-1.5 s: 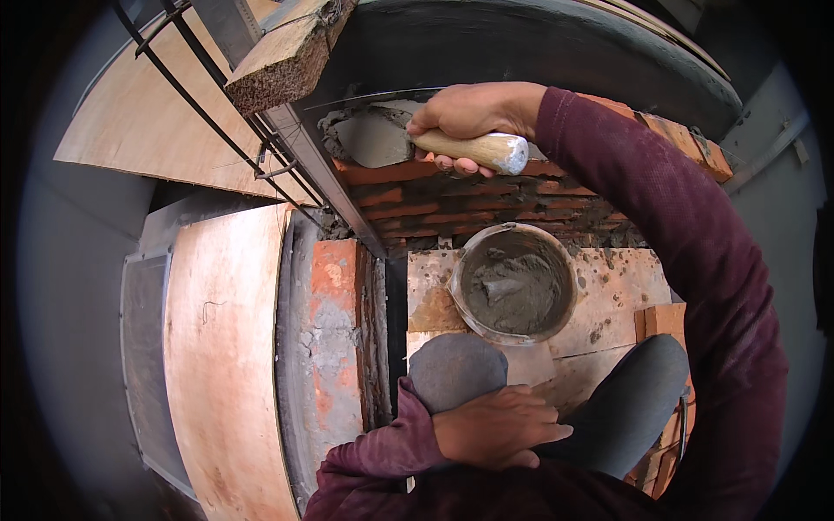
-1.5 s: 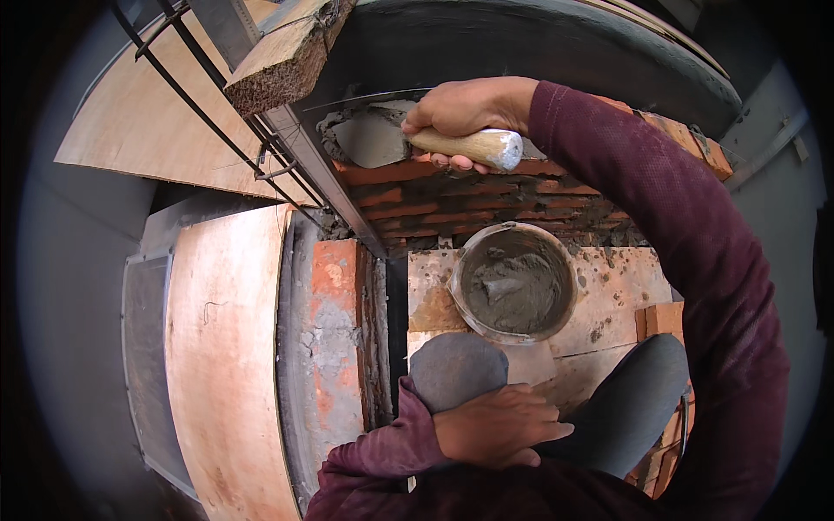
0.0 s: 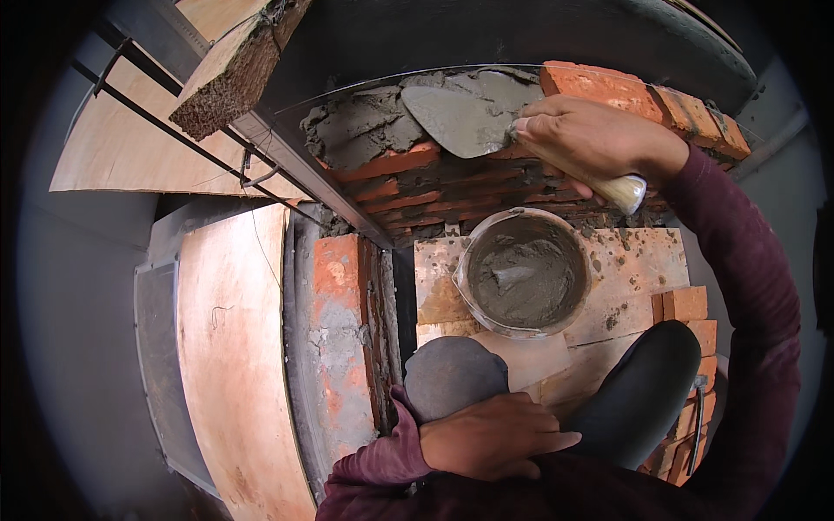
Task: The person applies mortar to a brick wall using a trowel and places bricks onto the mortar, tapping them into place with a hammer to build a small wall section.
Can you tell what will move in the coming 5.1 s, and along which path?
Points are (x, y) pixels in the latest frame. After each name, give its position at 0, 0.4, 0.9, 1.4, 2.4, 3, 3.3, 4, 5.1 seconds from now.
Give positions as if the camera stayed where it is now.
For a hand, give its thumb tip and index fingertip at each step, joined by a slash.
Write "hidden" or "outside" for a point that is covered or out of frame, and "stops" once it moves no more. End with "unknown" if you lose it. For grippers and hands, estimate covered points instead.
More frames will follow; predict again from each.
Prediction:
wooden-handled trowel: (502, 130) (398, 156) (443, 142) (458, 131) (429, 128) (406, 107) (366, 149) (415, 124) (439, 172)
right hand: (514, 124)/(540, 153) (404, 148)/(434, 177) (467, 167)/(496, 149) (469, 138)/(502, 150) (441, 118)/(482, 141) (416, 107)/(455, 110) (381, 135)/(425, 140) (443, 125)/(477, 126) (483, 204)/(498, 191)

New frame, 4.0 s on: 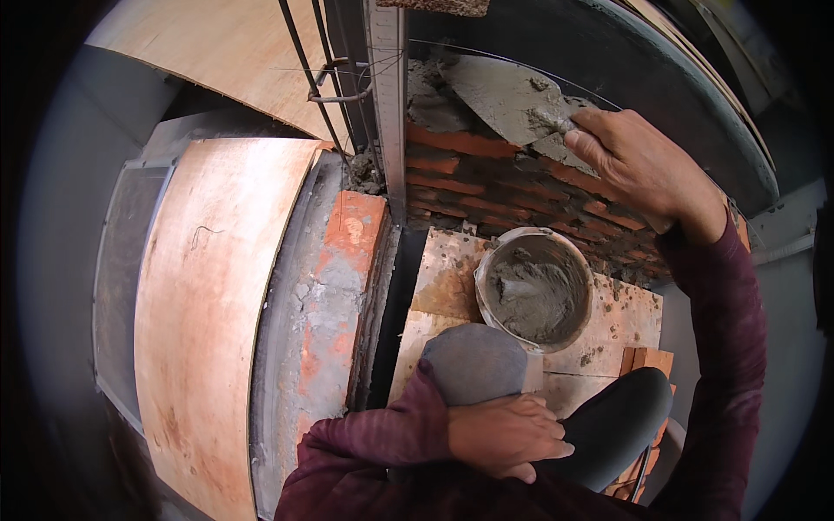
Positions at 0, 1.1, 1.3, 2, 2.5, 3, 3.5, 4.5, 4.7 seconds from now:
wooden-handled trowel: (541, 117) (515, 167) (531, 171) (582, 260) (555, 333) (597, 325) (573, 46) (546, 122) (610, 164)
mortar bucket: (534, 289) (534, 289) (534, 289) (536, 288) (557, 300) (536, 291) stops
left hand: (529, 481)/(573, 445) (527, 476)/(571, 442) (531, 476)/(576, 442) (480, 272)/(470, 260) (511, 298)/(508, 276) (480, 286)/(477, 278) (577, 409)/(588, 349) (547, 441)/(571, 395) (549, 444)/(574, 398)
right hand: (572, 130)/(587, 144) (553, 210)/(565, 205) (557, 215)/(570, 211) (593, 287)/(597, 284) (564, 340)/(565, 334) (625, 344)/(621, 348) (624, 100)/(634, 94) (571, 156)/(585, 147) (635, 183)/(639, 189)

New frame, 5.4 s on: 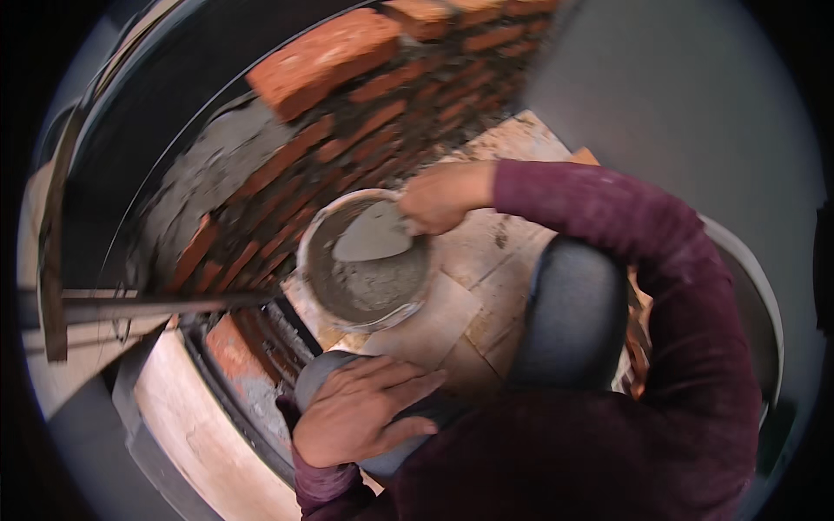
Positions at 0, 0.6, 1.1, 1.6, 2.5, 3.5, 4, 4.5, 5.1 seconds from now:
wooden-handled trowel: (388, 229) (403, 247) stops
whole orange brick: (607, 196) (607, 196) (583, 203) (593, 202) outside (176, 162) (188, 174) (176, 157) (200, 173)
metal hatchet hammer: (646, 262) (646, 262) (646, 262) (646, 262) (646, 262) (646, 262) (646, 262) (646, 262) (629, 155)
left hand: (433, 429)/(438, 375) (438, 252)/(439, 233) (543, 203)/(539, 184) (590, 236)/(570, 177) unknown
right hand: (413, 231)/(422, 219) (660, 193)/(661, 179) (590, 189)/(604, 192) (599, 176)/(604, 189) (589, 142)/(578, 146) (493, 193)/(485, 182) (476, 206)/(470, 198) (663, 195)/(664, 199) (643, 177)/(646, 192)

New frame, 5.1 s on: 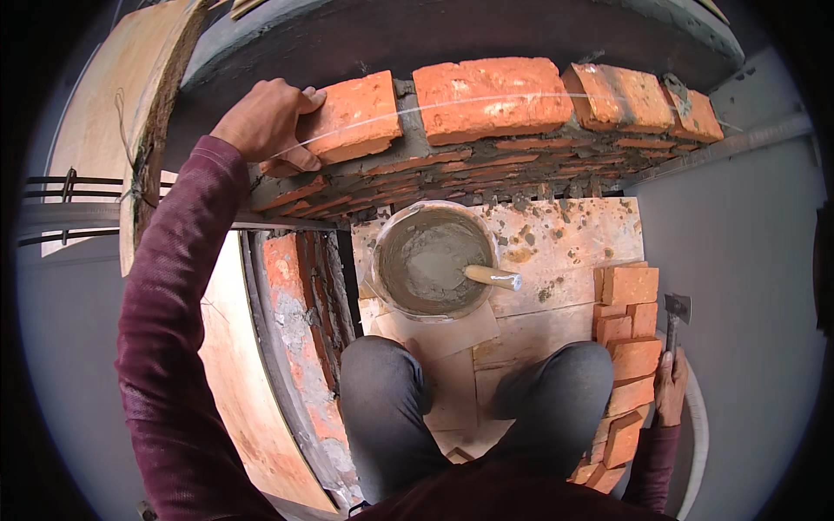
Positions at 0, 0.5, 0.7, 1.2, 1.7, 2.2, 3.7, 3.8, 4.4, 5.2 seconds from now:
whole orange brick: (343, 121) (368, 130) (373, 134) (370, 131) (346, 138) (344, 135) stops
metal hatchet hammer: (674, 328) (407, 34) (388, 31) (413, 81) (412, 81) (360, 70) (353, 66) (352, 62) (397, 88) (366, 96)
left hand: (305, 159)/(316, 89) (331, 176)/(343, 107) (336, 178)/(348, 110) (335, 177)/(341, 112) (367, 189)/(382, 210) (337, 153)/(362, 171) (344, 157)/(355, 183) (345, 157)/(352, 183) (343, 159)/(338, 189) (349, 160)/(342, 180)
right hand: (669, 352)/(664, 359) (472, 35)/(498, 35) (446, 40)/(469, 39) (457, 84)/(473, 75) (461, 83)/(481, 73) (408, 73)/(425, 60) (401, 70)/(425, 63) (404, 65)/(428, 59) (441, 87)/(464, 81) (416, 94)/(433, 79)

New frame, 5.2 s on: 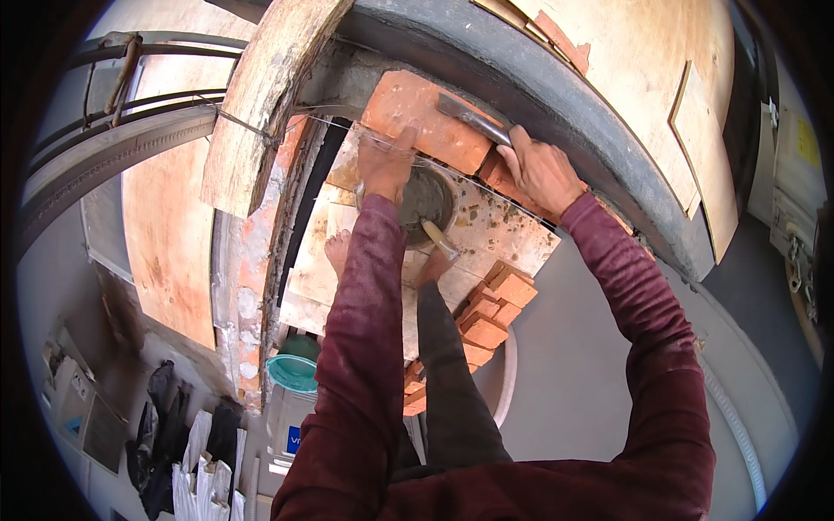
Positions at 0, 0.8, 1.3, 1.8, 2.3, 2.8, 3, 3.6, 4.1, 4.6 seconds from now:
metal hatchet hammer: (476, 121) (454, 114) (481, 120) (503, 389) (423, 461) (451, 408) (468, 384) (500, 368) (493, 351) (474, 340)
orange brick, cut shorter: (513, 288) (513, 288) (513, 288) (513, 288) (513, 288) (513, 288) (513, 288) (520, 293) (512, 322) (482, 323)
left hand: (417, 129)/(397, 129) (407, 127)/(398, 141) (409, 123)/(402, 139) (379, 318)/(374, 296) (331, 458)/(331, 459) (422, 324)/(418, 321) (487, 278)/(476, 265) (516, 287)/(515, 276) (504, 306)/(508, 295) (479, 309)/(478, 300)
right hand: (504, 151)/(521, 144) (486, 141)/(504, 133) (506, 147)/(523, 140) (470, 412)/(482, 414) (402, 490)/(397, 477) (420, 420)/(415, 421) (437, 393)/(431, 393) (473, 364)/(467, 360) (470, 359)/(469, 356) (453, 346)/(449, 344)

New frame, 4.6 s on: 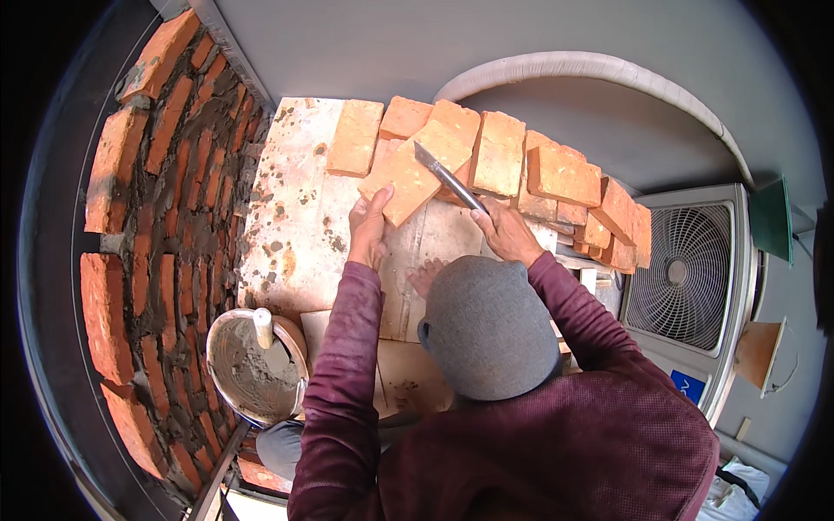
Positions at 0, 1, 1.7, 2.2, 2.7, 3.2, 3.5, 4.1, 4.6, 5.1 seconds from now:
metal hatchet hammer: (447, 177) (405, 196) (346, 252) (346, 252) hidden hidden hidden hidden hidden hidden
orange brick, cut shorter: (414, 172) (332, 226) (247, 422) (196, 511) (208, 492) (199, 518) (190, 517) (168, 501) stops
left hand: (390, 188)/(387, 188) (329, 231)/(331, 220) (251, 419)/(245, 400) (200, 470)/(207, 485) (251, 464)/(231, 475) (205, 508)/(194, 476) (188, 498)/(185, 486) (160, 485)/(161, 477) (156, 486)/(166, 481) (179, 480)/(173, 483)
right hand: (475, 212)/(481, 212) (446, 230)/(451, 227) (342, 179)/(340, 178) (218, 510)/(161, 464) (222, 484)/(156, 444) (211, 499)/(165, 487) (195, 498)/(163, 501) (152, 483)/(137, 484) (160, 476)/(147, 482) (167, 480)/(151, 481)

